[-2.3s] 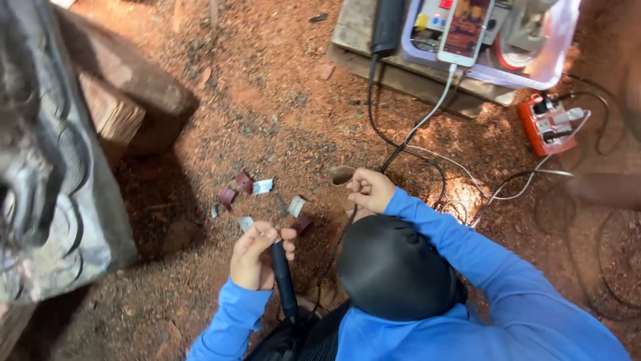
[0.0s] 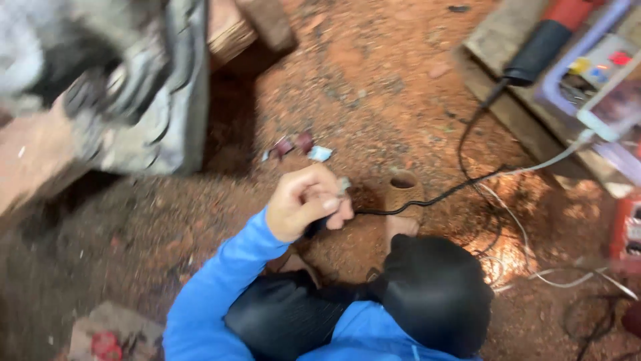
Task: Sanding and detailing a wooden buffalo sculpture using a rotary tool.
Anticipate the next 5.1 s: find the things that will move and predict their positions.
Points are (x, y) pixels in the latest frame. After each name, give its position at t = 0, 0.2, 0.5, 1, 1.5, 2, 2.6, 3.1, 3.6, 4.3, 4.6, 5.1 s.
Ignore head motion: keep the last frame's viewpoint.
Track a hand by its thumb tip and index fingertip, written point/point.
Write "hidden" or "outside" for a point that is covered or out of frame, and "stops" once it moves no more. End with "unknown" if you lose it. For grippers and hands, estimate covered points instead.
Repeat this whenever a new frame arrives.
black rotary tool handpiece: (317, 224) (306, 229) (281, 271) (271, 292) (257, 310) (250, 306) (256, 301) (251, 296) (254, 301) (280, 297) stops
red-handled screwdriver: hidden (545, 287) (525, 269) (572, 230) (384, 299) (373, 312) (376, 296) (372, 293) (380, 248) (422, 263) (368, 302) (352, 309)
small sandpaper drum bit: (343, 186) (342, 228) (317, 273) (309, 300) (294, 320) (292, 317) (295, 304) (296, 298) (304, 303) (317, 292) (323, 301) (328, 307)
left hand: (335, 202)/(338, 199) (333, 237)/(338, 231) (309, 281)/(308, 275) (301, 303)/(299, 303) (286, 314)/(284, 315) (283, 318)/(283, 319) (285, 309)/(283, 308) (288, 303)/(283, 303) (295, 306)/(293, 307) (310, 298)/(318, 291) (315, 306)/(323, 300) (320, 310)/(327, 306)
right hand: (604, 303)/(587, 280) (568, 299)/(548, 266) (540, 279)/(536, 253) (531, 253)/(531, 214) (353, 315)/(351, 282) (345, 313)/(341, 289) (343, 300)/(343, 284) (337, 294)/(336, 274) (357, 277)/(368, 271) (403, 277)/(414, 251) (380, 319)/(367, 305) (379, 333)/(361, 324)

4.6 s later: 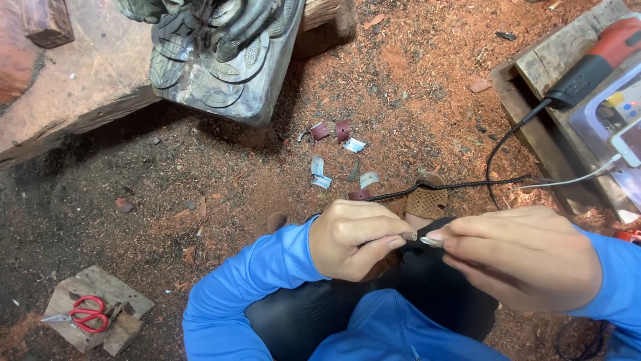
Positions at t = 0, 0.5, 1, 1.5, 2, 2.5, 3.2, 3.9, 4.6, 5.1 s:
black rotary tool handpiece: (359, 233) (358, 233) (351, 231) (351, 227) (350, 223) (341, 227) (323, 214) (319, 197) (334, 185) (357, 181)
red-handled screwdriver: (446, 245) (434, 247) (427, 243) (431, 246) (428, 233) (433, 246) hidden hidden hidden hidden
small sandpaper drum bit: (409, 236) (410, 244) (409, 242) (414, 242) (415, 231) (408, 240) hidden hidden hidden (365, 123)
left hand: (397, 241)/(409, 234) (399, 247)/(410, 242) (400, 243)/(406, 240) (404, 244)/(413, 239) (405, 233)/(413, 226) (358, 228)/(358, 219) (339, 172)/(345, 179) (330, 174)/(340, 174) (344, 166)/(353, 166) (358, 163)/(369, 152)
right hand: (452, 263)/(449, 244) (459, 271)/(446, 258) (458, 263)/(431, 241) (449, 257)/(434, 241) (452, 246)/(431, 227) (484, 262)/(464, 238) (578, 220)/(566, 197) outside unknown

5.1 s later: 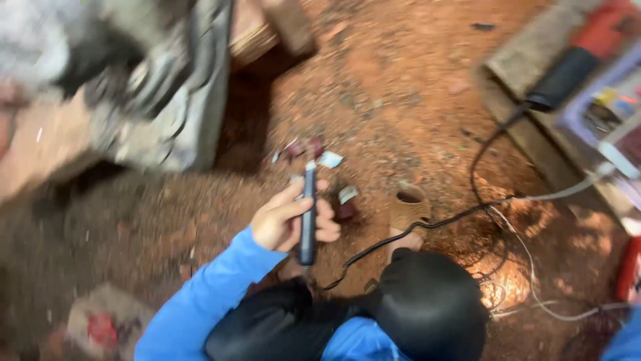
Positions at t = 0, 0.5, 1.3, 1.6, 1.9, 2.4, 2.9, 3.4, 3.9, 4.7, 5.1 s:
black rotary tool handpiece: (309, 215) (310, 236) (303, 247) (307, 246) (307, 247) (306, 247) (308, 248) (310, 248) (312, 247) (318, 249) (317, 250)
white glue bottle with thin nozzle: hidden (476, 147) (404, 203) (404, 204) (405, 202) (405, 203) (408, 204) (412, 205) stops
small sandpaper drum bit: (311, 153) (296, 165) (305, 184) (310, 184) (311, 185) (310, 184) (313, 185) (315, 187) (318, 187) stops
left hand: (306, 197)/(321, 181) (304, 224)/(322, 198) (308, 251)/(312, 221) (313, 251)/(315, 220) (313, 252)/(317, 222) (314, 253)/(316, 221) (314, 254)/(316, 222) (315, 254)/(319, 220) (317, 253)/(322, 219) (310, 247)/(334, 208) (311, 249)/(334, 210)

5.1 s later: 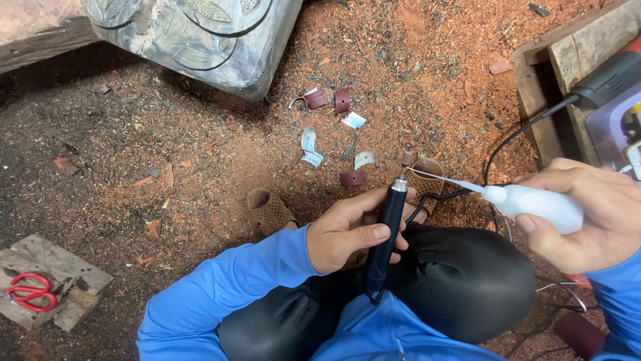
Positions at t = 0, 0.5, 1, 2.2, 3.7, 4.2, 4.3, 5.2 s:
black rotary tool handpiece: (387, 237) (377, 224) (332, 176) (312, 161) (400, 151) (418, 179) (424, 180) (433, 183)
white glue bottle with thin nozzle: (538, 207) (545, 204) outside hidden outside hidden hidden hidden
small sandpaper drum bit: (406, 159) (398, 155) (322, 117) (320, 105) hidden hidden hidden (467, 148)
left hand: (385, 235)/(409, 194) (377, 224)/(395, 186) (332, 164)/(333, 150) (316, 148)/(317, 146) (413, 147)/(407, 139) (444, 158)/(416, 173) (454, 166)/(430, 179) (443, 189)/(445, 183)
right hand: (522, 217)/(525, 187) (527, 215)/(532, 184) (627, 223)/outside unknown

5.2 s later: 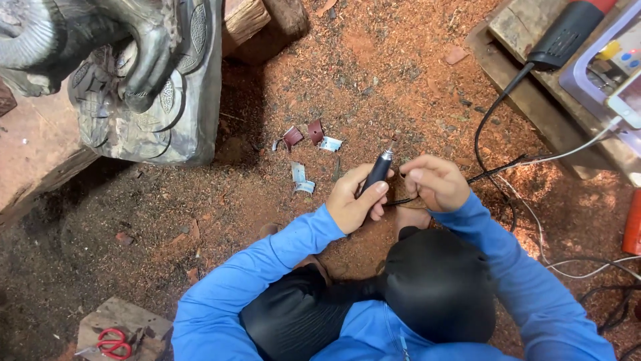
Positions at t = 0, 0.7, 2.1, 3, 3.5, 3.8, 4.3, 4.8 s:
black rotary tool handpiece: (375, 178) (383, 192) (356, 200) (348, 191) (346, 191) (347, 191) (349, 191) (345, 201)
left hand: (383, 181)/(389, 174) (403, 197)/(394, 179) (367, 195)/(367, 193) (359, 185)/(360, 183) (357, 184)/(359, 182) (358, 185)/(360, 183) (359, 185)/(361, 183) (356, 194)/(358, 193)
right hand: (415, 173)/(404, 164) (398, 151)/(403, 151) outside outside outside outside outside outside

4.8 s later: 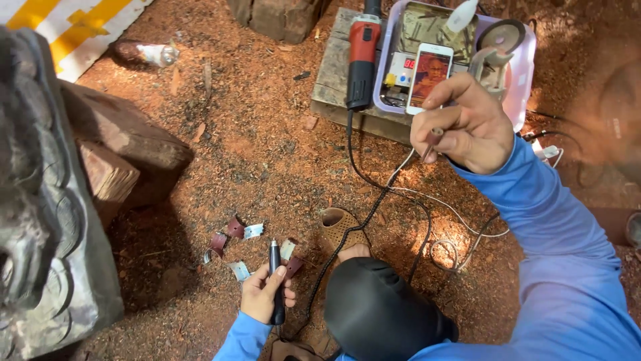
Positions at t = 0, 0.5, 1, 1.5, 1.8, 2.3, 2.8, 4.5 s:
black rotary tool handpiece: (275, 281) (261, 303) (269, 299) (262, 304) (261, 305) (256, 306) (256, 309) (237, 315)
small sandpaper drum bit: (436, 135) (380, 190) (274, 216) (241, 256) (244, 260) (249, 258) (252, 261) (212, 265)
left hand: (280, 270)/(285, 267) (266, 290)/(270, 276) (281, 306)/(277, 281) (275, 311)/(271, 286) (274, 312)/(269, 288) (269, 312)/(263, 288) (267, 311)/(263, 289) (241, 312)/(240, 295)
right hand: (441, 142)/(435, 107) (388, 196)/(381, 166) (283, 219)/(281, 199) (248, 256)/(244, 245) (250, 261)/(245, 251) (256, 261)/(247, 250) (262, 249)/(252, 248) (295, 147)/(291, 147)

